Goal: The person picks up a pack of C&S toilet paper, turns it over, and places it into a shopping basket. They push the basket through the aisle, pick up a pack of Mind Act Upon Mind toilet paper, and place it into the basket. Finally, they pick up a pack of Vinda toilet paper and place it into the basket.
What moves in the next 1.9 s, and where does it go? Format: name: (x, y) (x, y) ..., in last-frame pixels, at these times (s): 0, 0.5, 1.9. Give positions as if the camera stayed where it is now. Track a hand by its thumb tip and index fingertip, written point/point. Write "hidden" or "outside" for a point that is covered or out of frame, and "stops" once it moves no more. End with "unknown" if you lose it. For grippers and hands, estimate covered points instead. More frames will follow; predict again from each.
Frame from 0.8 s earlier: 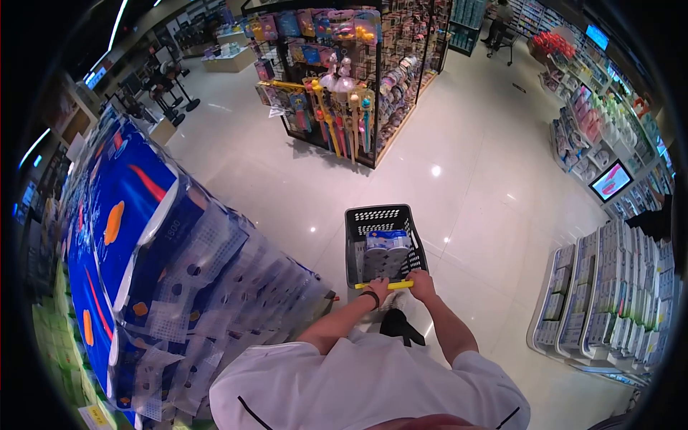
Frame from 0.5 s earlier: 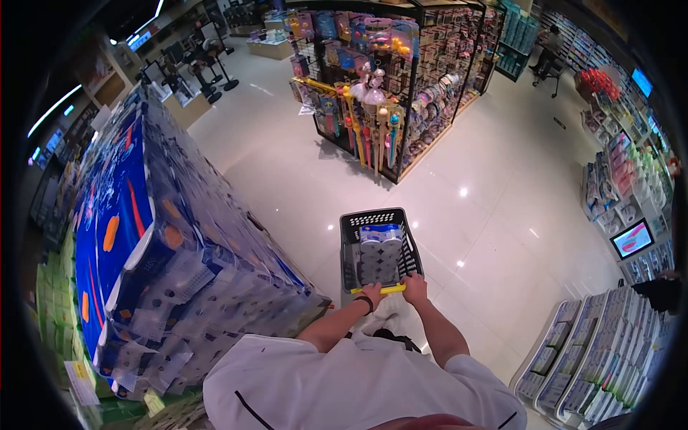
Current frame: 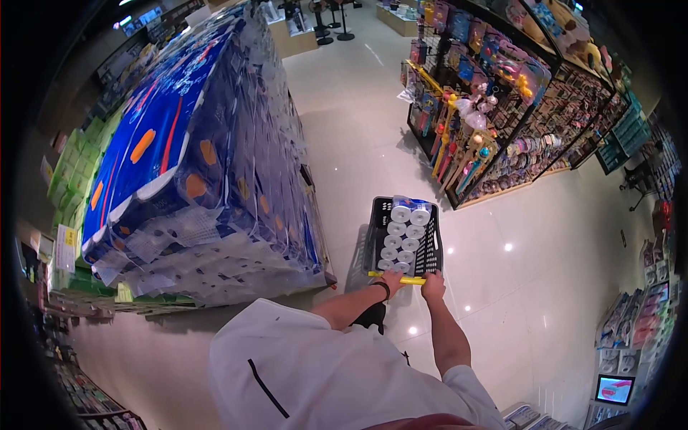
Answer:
black shopping basket with yellow handle: (404, 239) (393, 206) (366, 147)
left hand: (404, 286)/(399, 276) (417, 250)/(409, 243) (372, 180)/(371, 174)
right hand: (425, 283)/(423, 278) (435, 239)/(432, 238) (399, 169)/(400, 168)

